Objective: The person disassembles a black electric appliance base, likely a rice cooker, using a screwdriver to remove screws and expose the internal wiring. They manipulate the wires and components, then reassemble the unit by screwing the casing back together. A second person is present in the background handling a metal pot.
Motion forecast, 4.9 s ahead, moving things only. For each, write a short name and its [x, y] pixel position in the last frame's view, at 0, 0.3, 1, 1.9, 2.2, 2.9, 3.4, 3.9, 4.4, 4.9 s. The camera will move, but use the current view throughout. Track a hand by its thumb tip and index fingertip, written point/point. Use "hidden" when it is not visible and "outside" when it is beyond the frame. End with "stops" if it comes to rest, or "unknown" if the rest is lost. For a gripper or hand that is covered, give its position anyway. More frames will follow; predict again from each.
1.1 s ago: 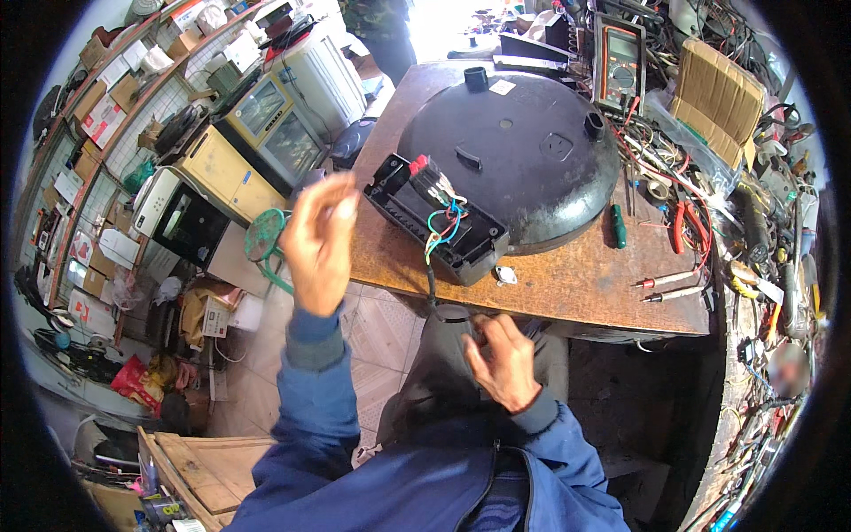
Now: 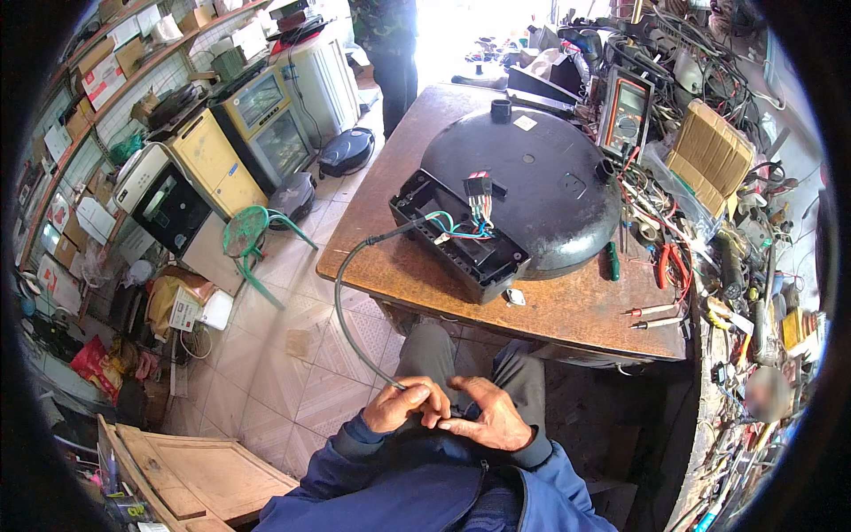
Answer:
black power cord: [344, 329] [341, 326] [423, 311] [423, 311] [423, 311] [423, 311] [423, 311] [423, 311] [402, 319] [434, 322]
red rocker switch with wires: [477, 186] [477, 186] [477, 186] [467, 198] [467, 192] [469, 191] [477, 190] [500, 201] stops
pair of multimeter test probes: [656, 317] [656, 317] [656, 317] [649, 316] [655, 323] [665, 336] [646, 289] [652, 301] [652, 297] [630, 309]
left hand: [425, 388]/[436, 408] [407, 373]/[422, 379] [349, 222]/[352, 239] [463, 219]/[462, 202] [463, 203]/[463, 194] [458, 194]/[455, 197] [454, 190]/[454, 192] [435, 206]/[428, 184] [426, 251]/[423, 251] [443, 248]/[433, 265]
right hand: [442, 426]/[451, 385] [451, 414]/[455, 411] [586, 374]/[598, 382] [671, 295]/[684, 301] [667, 302]/[683, 295] [705, 283]/[689, 280] [651, 267]/[648, 274] [635, 294]/[634, 296] [648, 291]/[642, 287] [635, 292]/[624, 297]

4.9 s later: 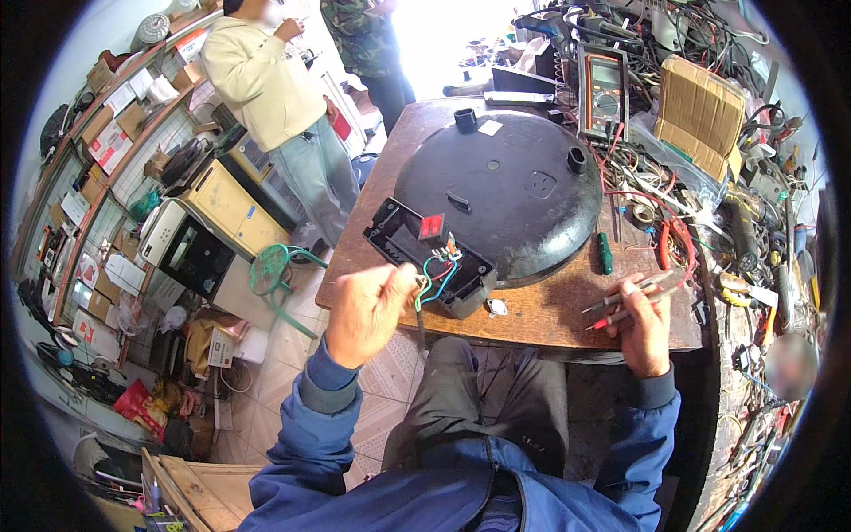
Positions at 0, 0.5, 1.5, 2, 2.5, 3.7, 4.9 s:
red rocker switch with wires: [433, 227] [433, 227] [476, 259] [474, 229] [447, 207] [447, 209] [455, 214]
pair of multimeter test probes: [628, 302] [547, 265] [515, 244] [512, 229] [501, 212] [522, 270] [526, 263]
left hand: [409, 270]/[408, 286] [416, 245]/[425, 239] [403, 229]/[410, 228] [406, 247]/[410, 238] [430, 261]/[434, 256] [424, 243]/[428, 231] [442, 243]/[441, 216]
right hand: [629, 283]/[619, 290] [495, 288]/[498, 267] [484, 281]/[480, 254] [467, 253]/[470, 238] [472, 227]/[481, 240] [515, 234]/[493, 276] [504, 242]/[493, 246]

